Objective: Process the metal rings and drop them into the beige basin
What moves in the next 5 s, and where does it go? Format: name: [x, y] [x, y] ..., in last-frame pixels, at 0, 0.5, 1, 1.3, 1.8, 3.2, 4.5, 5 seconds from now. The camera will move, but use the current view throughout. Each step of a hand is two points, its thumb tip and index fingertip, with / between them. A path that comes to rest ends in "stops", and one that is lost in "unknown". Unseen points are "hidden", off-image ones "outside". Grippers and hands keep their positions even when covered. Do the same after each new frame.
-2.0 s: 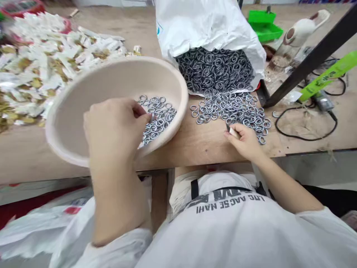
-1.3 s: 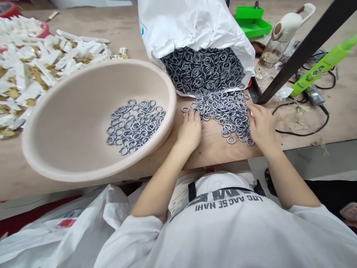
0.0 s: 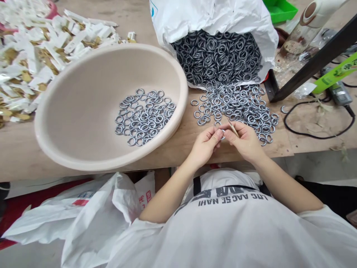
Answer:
small knife with cream handle: [234, 130] [229, 129] [223, 138] [225, 132] [224, 123] [221, 142] [224, 133] [219, 140]
bunch of silver metal rings: [223, 136] [222, 139] [218, 134] [221, 141] [201, 136] [215, 137] [214, 148] [213, 135]
left hand: [225, 131]/[223, 140] [225, 131]/[220, 145] [217, 126]/[215, 143] [223, 133]/[220, 150] [201, 130]/[205, 127] [215, 127]/[216, 141] [212, 126]/[217, 145] [209, 125]/[211, 147]
right hand: [222, 134]/[220, 131] [222, 132]/[219, 133] [221, 140]/[226, 146] [225, 131]/[230, 140] [218, 126]/[220, 130] [216, 146]/[222, 150] [213, 137]/[215, 135] [214, 145]/[223, 147]

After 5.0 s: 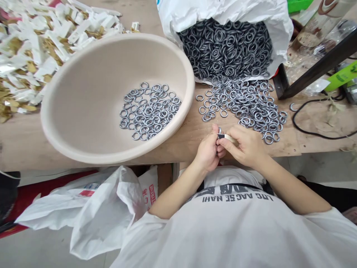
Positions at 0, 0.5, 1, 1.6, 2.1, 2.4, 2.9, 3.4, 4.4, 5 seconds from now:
small knife with cream handle: [225, 137] [229, 128] [233, 120] [233, 129] [231, 116] [216, 113] [238, 120] [230, 129] [226, 111] [242, 123]
bunch of silver metal rings: [219, 132] [221, 143] [215, 136] [222, 135] [225, 147] [205, 135] [226, 129] [222, 129] [200, 135] [229, 129]
left hand: [216, 121]/[217, 143] [221, 129]/[217, 154] [212, 120]/[219, 127] [222, 123]/[223, 138] [225, 134]/[224, 150] [205, 126]/[208, 124] [225, 120]/[225, 132] [221, 117]/[221, 135] [201, 123]/[206, 123] [230, 121]/[232, 130]
right hand: [220, 141]/[229, 144] [230, 116]/[235, 126] [222, 121]/[223, 124] [229, 131]/[228, 133] [229, 118]/[232, 126] [215, 114]/[217, 114] [228, 122]/[227, 125] [226, 131]/[228, 133] [218, 115]/[222, 116] [231, 126]/[229, 118]

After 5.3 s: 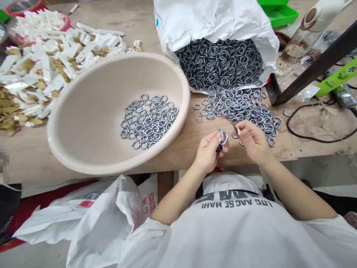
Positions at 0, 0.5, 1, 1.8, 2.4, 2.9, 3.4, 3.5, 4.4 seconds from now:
small knife with cream handle: [237, 130] [233, 133] [235, 145] [225, 104] [243, 110] [238, 122] [233, 128] [234, 129] [226, 141]
bunch of silver metal rings: [222, 139] [229, 147] [228, 146] hidden hidden hidden hidden hidden hidden
bunch of silver metal rings: hidden hidden hidden hidden hidden [212, 135] [222, 139] stops
left hand: [222, 132]/[225, 143] [227, 138]/[229, 150] [229, 141]/[228, 152] unknown
right hand: [237, 130]/[232, 136] [231, 137]/[235, 147] [230, 146]/[246, 151] [215, 104]/[221, 107] [236, 110]/[233, 103] [229, 124]/[226, 117] [227, 129]/[224, 126] [227, 130]/[224, 127] [224, 146]/[227, 149]

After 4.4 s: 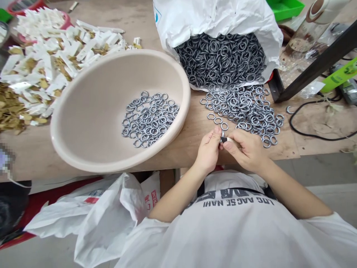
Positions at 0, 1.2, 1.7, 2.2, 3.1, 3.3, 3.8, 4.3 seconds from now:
small knife with cream handle: [227, 139] [225, 129] [235, 127] [233, 129] [229, 132] [229, 133] [233, 133] hidden
bunch of silver metal rings: [223, 136] [201, 142] [220, 140] [223, 150] [221, 143] [220, 149] [218, 141] [221, 142]
left hand: [219, 126]/[222, 142] [201, 133]/[207, 137] [220, 130]/[220, 144] [219, 137]/[219, 152] [221, 131]/[223, 147] [222, 131]/[221, 145] [219, 130]/[219, 148] [222, 133]/[220, 151]
right hand: [225, 144]/[229, 147] [213, 136]/[218, 135] [224, 133]/[223, 132] [225, 131]/[231, 140] [221, 133]/[221, 136] [221, 135]/[221, 133] [222, 138]/[226, 140] [227, 130]/[233, 138]

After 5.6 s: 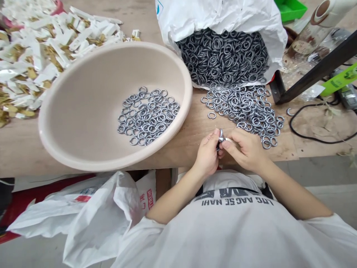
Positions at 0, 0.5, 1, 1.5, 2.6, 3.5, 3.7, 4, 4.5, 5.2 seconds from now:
small knife with cream handle: [226, 139] [225, 131] [224, 123] [231, 130] [209, 101] [240, 129] [241, 133] [242, 134] [245, 132] [229, 137]
bunch of silver metal rings: [220, 138] [221, 151] hidden hidden hidden hidden hidden hidden hidden hidden
bunch of silver metal rings: hidden hidden hidden hidden hidden hidden [230, 139] [234, 137] [229, 135] [224, 134]
left hand: [221, 127]/[220, 141] [222, 140]/[220, 154] [209, 131]/[211, 133] [227, 133]/[225, 144] unknown
right hand: [224, 143]/[226, 147] [224, 117]/[229, 126] [220, 127]/[223, 131] [221, 131]/[218, 133] [209, 104]/[209, 96] [228, 129]/[220, 126] [229, 133]/[221, 131] [231, 133]/[224, 133] [232, 130]/[227, 127] [228, 138]/[230, 142]

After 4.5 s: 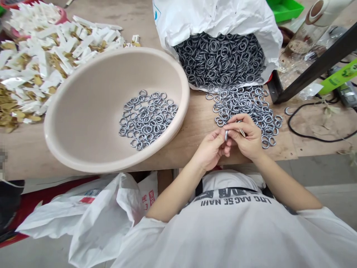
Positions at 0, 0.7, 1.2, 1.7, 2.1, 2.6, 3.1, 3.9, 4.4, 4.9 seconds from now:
small knife with cream handle: [242, 132] [227, 137] [234, 119] [220, 122] [232, 118] [233, 130] [231, 126] [220, 136] [225, 130] [228, 135]
bunch of silver metal rings: [226, 136] [221, 134] [219, 145] [198, 135] [206, 131] [218, 127] [217, 133] [214, 131] [216, 138] [214, 135]
left hand: [230, 128]/[228, 137] [220, 125]/[220, 139] [220, 141]/[221, 151] [201, 130]/[202, 129] [211, 122]/[216, 130] [216, 125]/[219, 129] [217, 125]/[218, 136] [212, 123]/[212, 139] [214, 129]/[218, 138] [211, 128]/[212, 135]
right hand: [229, 131]/[224, 128] [225, 138]/[228, 142] [227, 120]/[231, 123] [219, 123]/[222, 120] [222, 118]/[223, 125] [220, 129]/[224, 132] [219, 128]/[219, 129] [215, 138]/[225, 145] [212, 136]/[213, 134] [217, 138]/[223, 136]

